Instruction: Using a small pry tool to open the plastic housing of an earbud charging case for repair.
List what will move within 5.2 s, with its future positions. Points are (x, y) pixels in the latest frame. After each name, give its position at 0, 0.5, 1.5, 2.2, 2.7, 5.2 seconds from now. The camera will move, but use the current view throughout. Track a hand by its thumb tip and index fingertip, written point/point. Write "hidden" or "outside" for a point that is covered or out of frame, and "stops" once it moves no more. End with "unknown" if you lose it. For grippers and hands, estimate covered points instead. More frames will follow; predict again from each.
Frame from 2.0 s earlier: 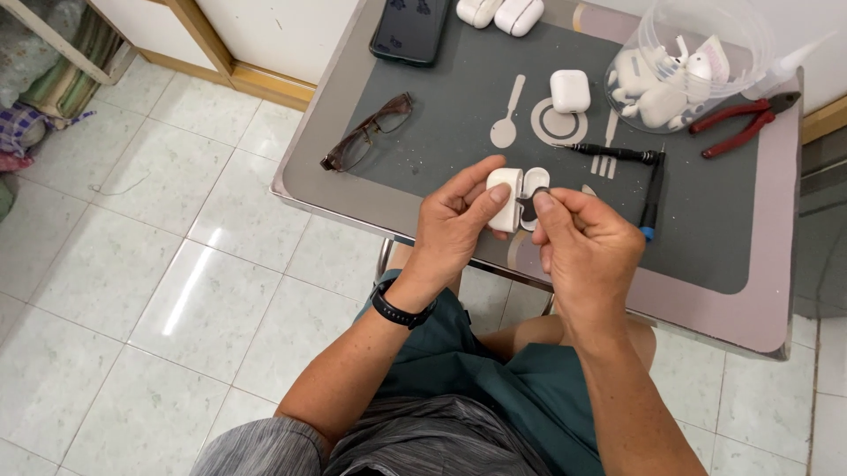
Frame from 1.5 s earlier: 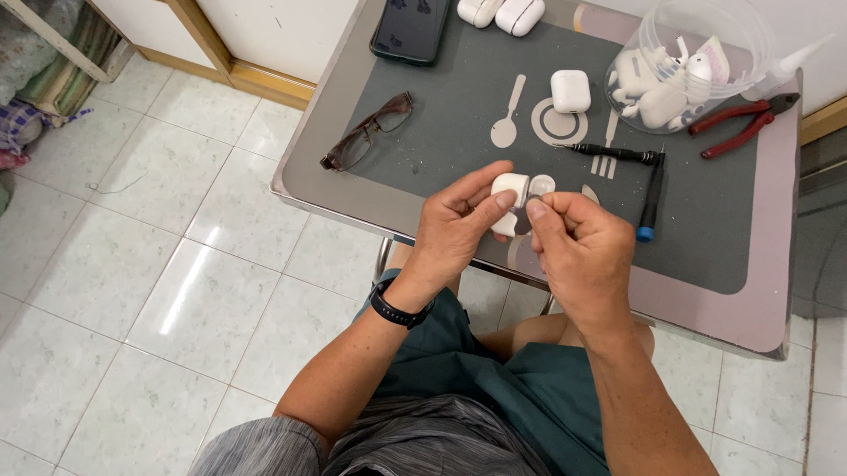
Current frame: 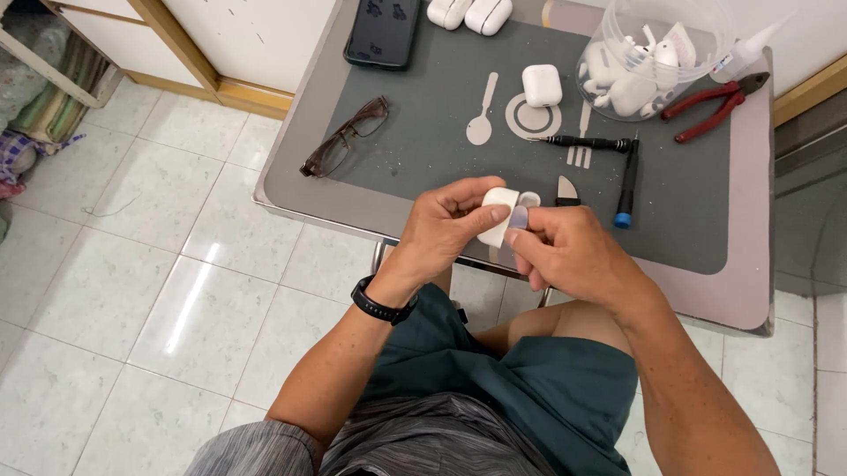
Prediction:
white earbud charging case: (506, 214) (505, 201) (501, 191) (499, 193) (498, 185) (526, 28)
small flat metal pry pick: (519, 218) (519, 209) (514, 199) (512, 193) (517, 182) hidden
left hand: (504, 212)/(502, 180) (513, 203)/(504, 172) (510, 188)/(493, 162) (505, 181)/(491, 161) (498, 179)/(483, 160) (657, 82)/(653, 49)
right hand: (516, 241)/(519, 271) (521, 216)/(532, 250) (515, 205)/(523, 230) (516, 199)/(527, 234) (518, 195)/(531, 223) (795, 358)/(806, 302)

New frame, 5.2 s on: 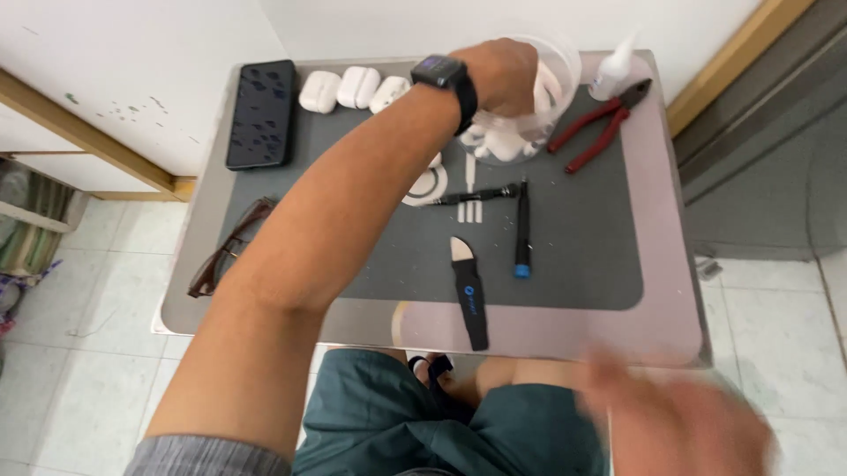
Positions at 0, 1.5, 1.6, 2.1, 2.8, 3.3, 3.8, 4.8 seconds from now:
white earbud charging case: hidden (396, 295) (382, 301) (346, 271) (344, 291) (353, 294) (374, 285) (380, 269)
black-handled pry knife: (468, 291) (468, 291) (468, 291) (468, 291) (394, 321) (396, 320) (401, 301) (416, 278)
left hand: (529, 114)/(520, 83) (375, 290)/(375, 249) (372, 301)/(375, 269) (330, 245)/(347, 225) (316, 239)/(354, 250) (340, 246)/(356, 242) (369, 248)/(374, 243) (392, 249)/(384, 274)
right hand: (667, 424)/(660, 361) (413, 307)/(405, 284) (403, 314)/(397, 287) (456, 288)/(482, 247) (386, 341)/(391, 352) (388, 333)/(390, 367) (390, 313)/(393, 346) (404, 281)/(409, 324)

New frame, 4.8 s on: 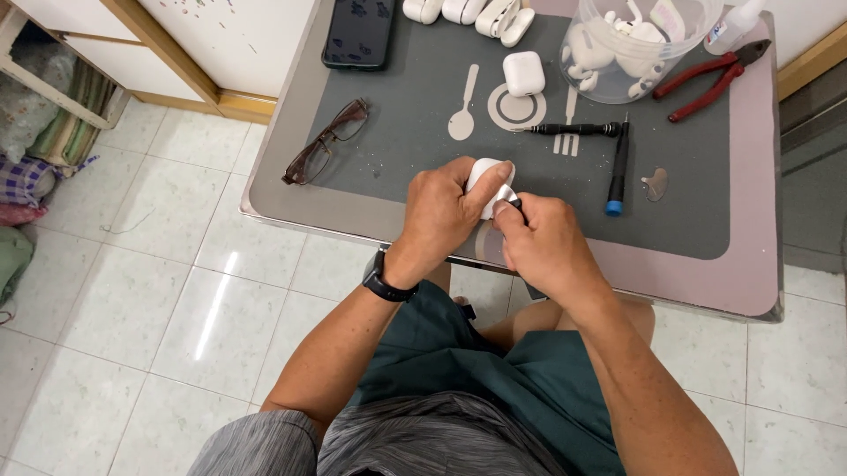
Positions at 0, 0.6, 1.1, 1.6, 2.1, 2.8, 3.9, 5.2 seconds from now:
white earbud charging case: (491, 185) (488, 174) (480, 170) (467, 142) (445, 99) (420, 48) stops
white earbud charging case: (639, 48) (639, 48) (639, 48) (639, 48) (639, 48) hidden (505, 196) (491, 194)
black-handled pry knife: (512, 205) (505, 197) (508, 219) (547, 205) (565, 215) (575, 210) (567, 218) (519, 246)
left hand: (504, 169)/(481, 196) (500, 164)/(470, 194) (484, 143)/(478, 180) (466, 127)/(461, 129) (442, 55)/(432, 43) (650, 22)/(638, 20) (495, 170)/(504, 157) (471, 171)/(485, 158)
right hand: (504, 205)/(501, 246) (496, 203)/(509, 227) (494, 199)/(501, 243) (529, 204)/(529, 241) (550, 210)/(541, 243) (553, 212)/(556, 242) (549, 203)/(535, 225) (511, 236)/(498, 270)

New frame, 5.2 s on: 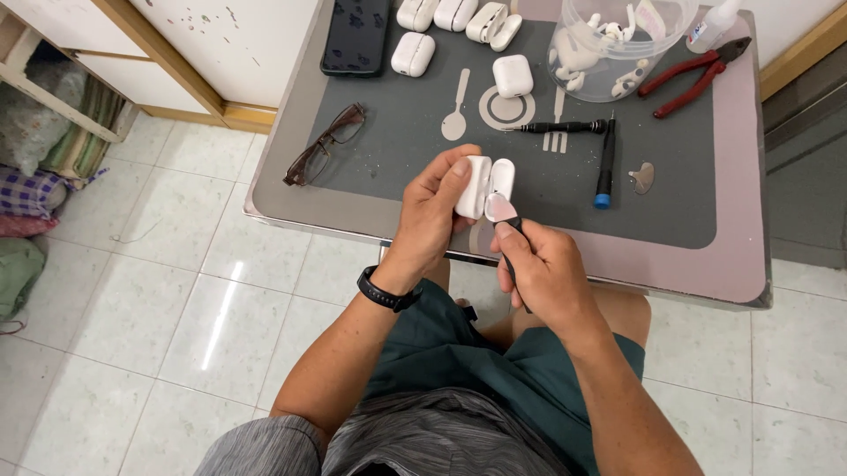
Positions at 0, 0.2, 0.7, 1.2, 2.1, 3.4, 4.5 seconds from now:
white earbud charging case: (483, 188) (482, 186) (489, 194) (484, 194) (490, 196) (498, 185) (498, 172)
black-handled pry knife: (510, 235) (509, 233) (524, 232) (516, 232) (515, 224) (516, 213) (511, 201)
left hand: (463, 166)/(477, 155) (462, 162)/(477, 152) (475, 169)/(485, 159) (464, 166)/(480, 157) (480, 177)/(477, 156) (511, 162)/(505, 193) (517, 159)/(488, 189)
right hand: (502, 227)/(491, 259) (500, 222)/(489, 258) (519, 207)/(505, 243) (501, 217)/(491, 249) (502, 227)/(497, 260) (511, 210)/(519, 249) (508, 217)/(521, 231)

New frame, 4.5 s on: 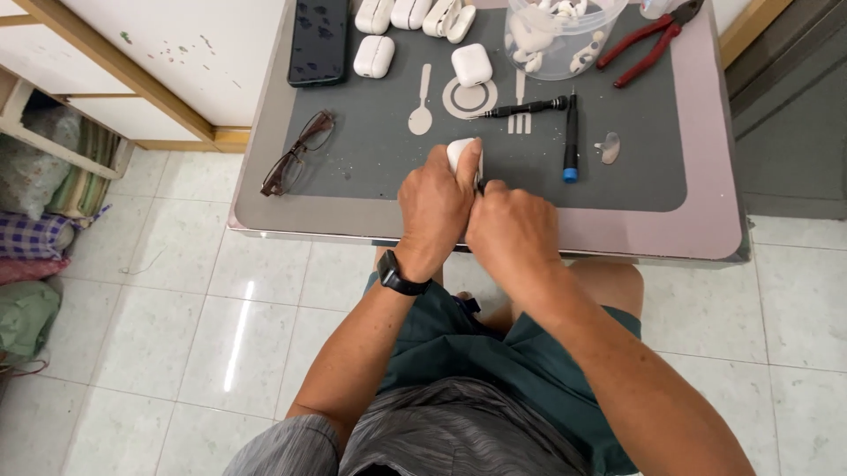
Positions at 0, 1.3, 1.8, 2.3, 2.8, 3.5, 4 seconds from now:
black-handled pry knife: (480, 188) (480, 197) (480, 201) (485, 216) (486, 197) (477, 206) (497, 190)
left hand: (474, 146)/(454, 179) (441, 134)/(459, 176) (439, 134)/(460, 175) (459, 144)/(472, 186) (469, 151)/(459, 181) (462, 150)/(459, 183) (452, 145)/(456, 178)
right hand: (480, 203)/(495, 216) (475, 196)/(470, 236) (476, 202)/(469, 238) (471, 206)/(471, 243) (480, 208)/(497, 233) (471, 214)/(493, 242) (489, 204)/(512, 231)

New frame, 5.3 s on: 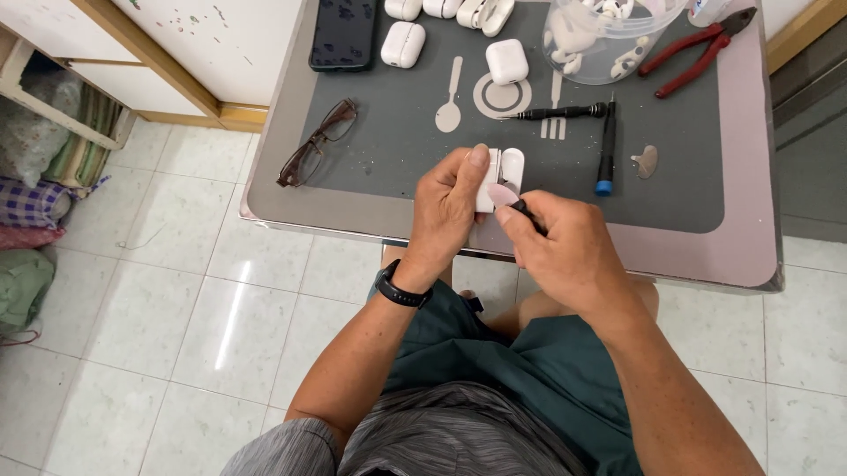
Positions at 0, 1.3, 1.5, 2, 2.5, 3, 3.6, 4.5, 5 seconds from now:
white earbud charging case: (498, 177) (494, 182) (494, 183) (521, 206) (507, 170) (498, 174) (494, 162) (489, 159) (484, 171)
black-handled pry knife: (523, 212) (526, 214) (522, 216) (568, 260) (538, 214) (535, 239) (501, 198) (499, 191) (507, 216)
left hand: (477, 146)/(498, 175) (466, 153)/(492, 183) (469, 153)/(494, 181) (539, 192)/(519, 195) (518, 160)/(502, 166) (495, 141)/(509, 165) (495, 145)/(494, 154) (489, 149)/(486, 146) (473, 137)/(494, 140)
right hand: (512, 207)/(514, 241) (516, 211)/(513, 244) (510, 213)/(513, 250) (530, 240)/(558, 279) (528, 205)/(544, 236) (504, 208)/(508, 236) (504, 210)/(518, 223) (515, 214)/(526, 201) (492, 203)/(507, 233)

